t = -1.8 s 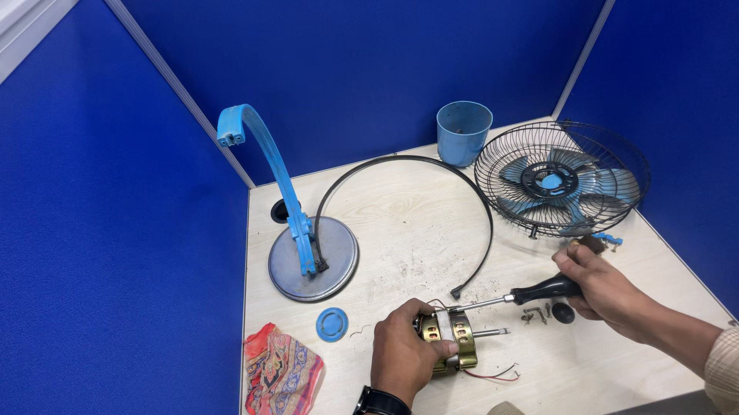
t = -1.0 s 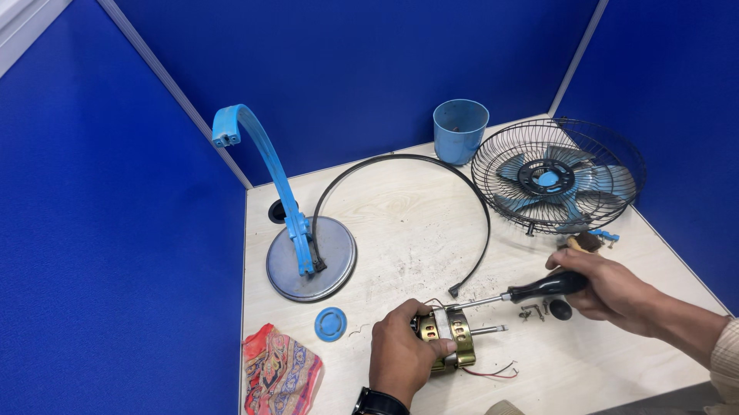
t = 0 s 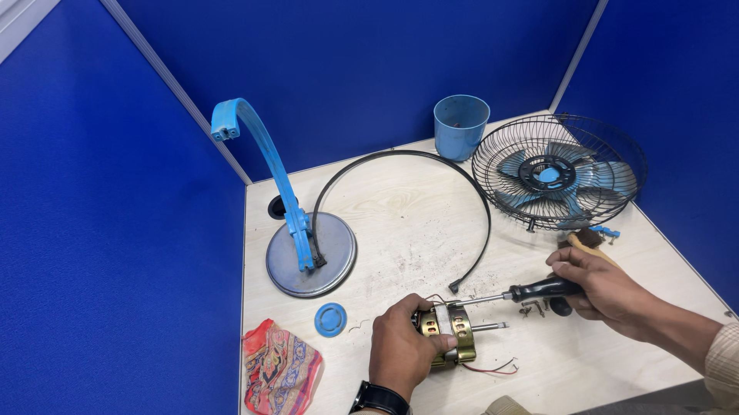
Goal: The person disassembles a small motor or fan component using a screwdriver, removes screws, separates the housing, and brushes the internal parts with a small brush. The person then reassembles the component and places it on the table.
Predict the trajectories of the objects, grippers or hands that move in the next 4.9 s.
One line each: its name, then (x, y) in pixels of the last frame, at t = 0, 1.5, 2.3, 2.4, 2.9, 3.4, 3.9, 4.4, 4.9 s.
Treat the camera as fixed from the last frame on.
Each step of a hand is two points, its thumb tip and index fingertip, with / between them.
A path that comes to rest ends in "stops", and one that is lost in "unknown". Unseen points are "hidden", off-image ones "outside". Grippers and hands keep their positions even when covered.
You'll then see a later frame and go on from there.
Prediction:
black-handled screwdriver: (520, 293) (487, 258) (480, 265) stops
brass front motor housing with rotor shaft: (463, 333) (463, 343) (462, 353) (463, 354) (467, 364) (466, 352) (482, 354) stops
motor stator with copper windings: (445, 325) (449, 337) (447, 340) (448, 338) (454, 361) (454, 345) hidden hidden hidden
brass rear motor housing: (428, 326) hidden (431, 324) hidden hidden hidden (411, 334) stops
long motor screw: hidden hidden hidden hidden hidden hidden (514, 277) (492, 274) (486, 275)
left hand: (455, 344)/(431, 312) (432, 316)/(432, 314) (420, 306)/(419, 306) (419, 303)/(416, 307) (449, 322)/(438, 325) (439, 320)/(438, 316) (494, 280)/(492, 284) (481, 271)/(486, 273) (475, 273)/(480, 278)
right hand: (554, 263)/(547, 269) (519, 271)/(511, 257) (469, 304)/(467, 302) (462, 309)/(460, 307) (455, 316)/(454, 311) (460, 307)/(464, 309) (531, 270)/(525, 270) (510, 265)/(502, 263) (502, 271)/(491, 267)

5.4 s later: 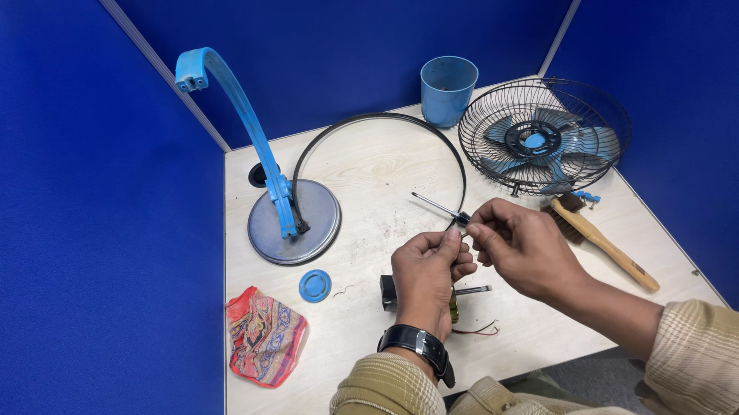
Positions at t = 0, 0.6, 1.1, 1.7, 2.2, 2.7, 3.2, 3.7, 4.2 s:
brass rear motor housing: (390, 292) (390, 292) (390, 292) (390, 292) (390, 292) (390, 292) (390, 292) (412, 299) (418, 298)
long motor screw: (465, 234) (450, 235) (452, 232) (455, 227) (477, 224) (495, 221) (511, 219) (528, 235) (545, 252)
left hand: (456, 230)/(461, 238) (442, 220)/(457, 246) (441, 220)/(459, 239) (448, 222)/(461, 242) (454, 224)/(469, 245) (460, 225)/(474, 246) (431, 225)/(434, 234) (403, 278)/(384, 272) (409, 272)/(401, 273)
right hand: (470, 230)/(473, 236) (458, 240)/(455, 233) (447, 216)/(459, 226) (454, 229)/(460, 232) (459, 229)/(473, 240) (464, 226)/(474, 246) (516, 217)/(516, 231) (521, 241)/(526, 236) (439, 337)/(432, 261)

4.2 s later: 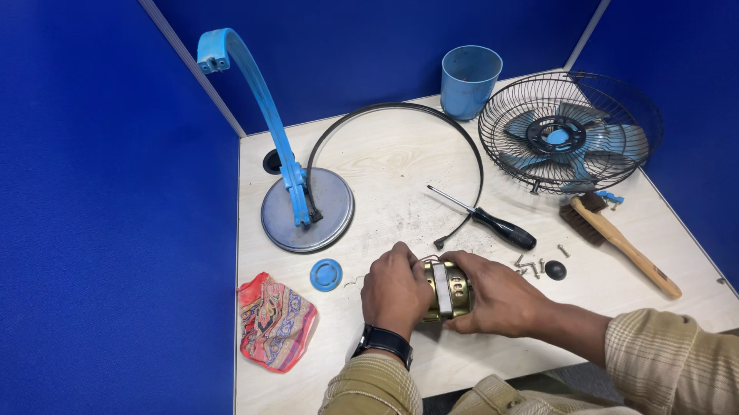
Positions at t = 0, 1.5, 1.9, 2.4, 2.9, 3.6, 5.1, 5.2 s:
brass front motor housing with rotor shaft: (458, 289) (478, 266) (481, 266) (466, 257) (475, 259) (469, 259) (478, 258) (484, 256)
motor stator with copper windings: (442, 289) (461, 269) (461, 267) (446, 266) (458, 261) (450, 265) (445, 272) (446, 274)
brass rear motor housing: (428, 290) (439, 269) (435, 266) (428, 274) (441, 266) (437, 271) (433, 282) (433, 282)
left hand: (419, 264)/(412, 265) (465, 302)/(424, 240) (460, 280)/(432, 240) (408, 234)/(436, 276) (412, 237)/(422, 267) (487, 303)/(434, 235) (475, 294)/(442, 245) (475, 304)/(445, 253)
right hand: (447, 330)/(443, 254) (463, 302)/(457, 245) (461, 318)/(457, 217) (481, 263)/(467, 239) (473, 237)/(456, 243) (465, 254)/(469, 240) (492, 298)/(467, 219) (500, 298)/(471, 214)

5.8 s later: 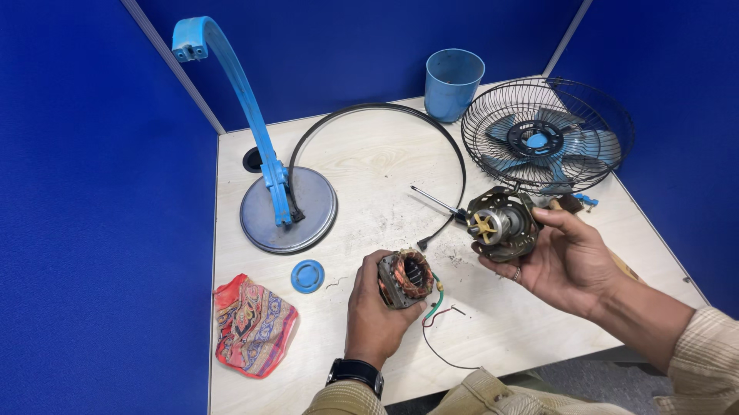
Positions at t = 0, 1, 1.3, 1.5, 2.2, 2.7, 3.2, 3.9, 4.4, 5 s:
brass front motor housing with rotor shaft: (501, 226) (452, 268) (438, 257) (432, 250) (437, 256) stops
motor stator with copper windings: (406, 279) (374, 273) (366, 270) (367, 270) (373, 264) (375, 266) (384, 251) (363, 210) (369, 214) (403, 220)
brass rear motor housing: (386, 292) (353, 293) (346, 290) (347, 290) (352, 283) (355, 284) (362, 270) (357, 229) (358, 229) (402, 252)
wooden brush: (615, 259) (615, 259) (615, 259) (615, 259) (615, 259) (581, 224) (538, 185) hidden hidden hidden
left hand: (427, 306)/(392, 254) (401, 295)/(357, 257) (393, 293)/(350, 254) (393, 292)/(352, 255) (402, 282)/(358, 252) (404, 289)/(361, 252) (415, 273)/(369, 232) (390, 235)/(344, 196) (405, 239)/(355, 204) (390, 220)/(397, 220)
right hand: (530, 211)/(495, 215) (467, 229)/(454, 252) (448, 232)/(449, 254) (441, 232)/(447, 253) (509, 223)/(513, 223) (563, 244)/(587, 222) (516, 206)/(517, 185) (420, 266)/(420, 209) (435, 255)/(437, 210) (442, 202)/(453, 213)

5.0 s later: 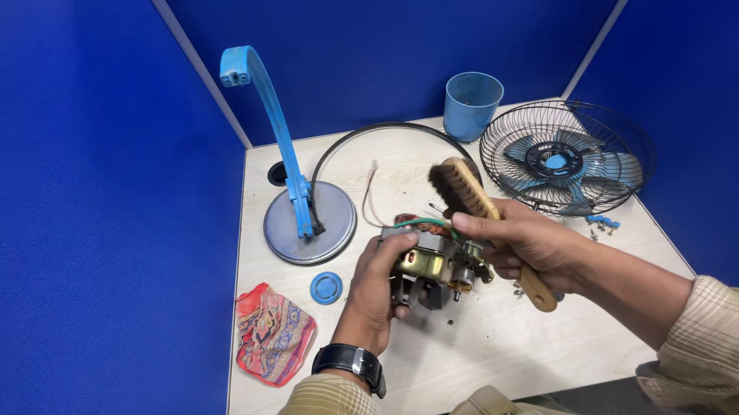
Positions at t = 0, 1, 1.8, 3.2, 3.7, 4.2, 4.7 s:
motor stator with copper windings: (421, 236) (495, 190) (476, 218) (399, 265) (393, 265) stops
brass rear motor housing: (420, 266) (450, 284) (424, 297) (408, 339) (408, 329) (418, 332) (422, 334)
wooden brush: (486, 221) (517, 253) (506, 278) (415, 254) (467, 227) (483, 282) (459, 327)
left hand: (410, 235)/(415, 236) (452, 298)/(438, 249) (404, 279)/(416, 274) (385, 297)/(404, 310) (379, 297)/(400, 302) (386, 304)/(412, 302) (389, 294)/(413, 296)
right hand: (460, 220)/(470, 231) (533, 172)/(490, 201) (512, 203)/(489, 232) (389, 255)/(406, 247) (454, 208)/(458, 223) (478, 283)/(485, 264) (453, 333)/(454, 305)

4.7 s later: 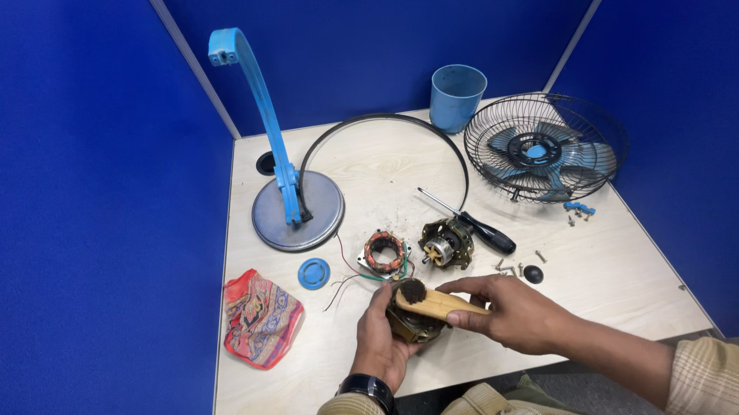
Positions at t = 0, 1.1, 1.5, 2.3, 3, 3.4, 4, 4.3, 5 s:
brass rear motor housing: (413, 320) (413, 313) (408, 310) (406, 303) (421, 300) (410, 300) (403, 294) stops
wooden brush: (450, 307) (438, 292) (427, 291) (438, 256) (437, 292) (434, 300) (445, 288) (447, 299) (435, 281)
left hand: (381, 282)/(404, 284) (379, 274)/(402, 287) (374, 268)/(401, 278) (369, 266)/(389, 269) (382, 278)/(397, 266) (375, 279)/(393, 270) (364, 272)/(387, 264) (362, 275)/(383, 269) (362, 277)/(382, 272)
right hand: (444, 318)/(444, 292) (441, 300)/(437, 279) (435, 297)/(434, 286) (443, 270)/(446, 278) (456, 319)/(471, 324) (455, 327)/(474, 335) (474, 312)/(472, 297) (471, 319)/(463, 292) (455, 306)/(445, 284)

